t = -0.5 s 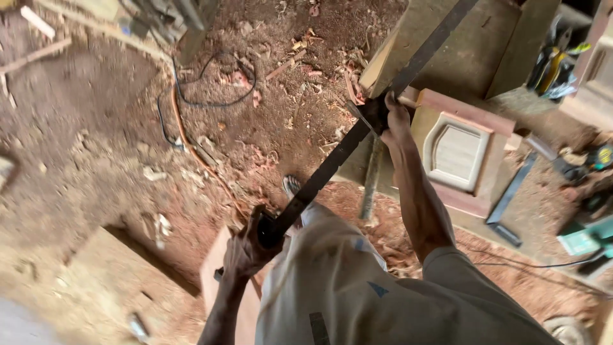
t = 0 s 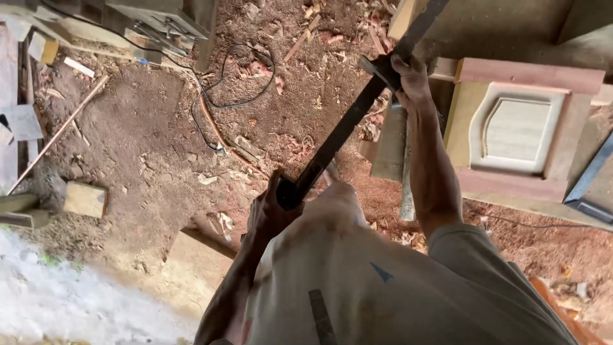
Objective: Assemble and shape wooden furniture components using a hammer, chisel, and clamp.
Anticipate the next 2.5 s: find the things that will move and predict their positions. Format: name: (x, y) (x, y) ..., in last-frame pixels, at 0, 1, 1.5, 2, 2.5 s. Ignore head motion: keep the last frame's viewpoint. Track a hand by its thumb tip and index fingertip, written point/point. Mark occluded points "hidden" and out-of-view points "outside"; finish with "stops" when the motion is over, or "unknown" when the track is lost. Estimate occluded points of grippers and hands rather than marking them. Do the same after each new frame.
long dark metal bar clamp: (369, 96) (308, 116) (305, 121) (299, 126) (301, 131)
left hand: (304, 203)/(284, 167) (260, 181)/(251, 144) (263, 178)/(251, 140) (264, 181)/(254, 145) (276, 184)/(261, 147)
right hand: (391, 46)/(390, 49) (348, 83)/(345, 87) (316, 112)/(315, 119) (320, 113)/(289, 123) (326, 129)/(288, 130)

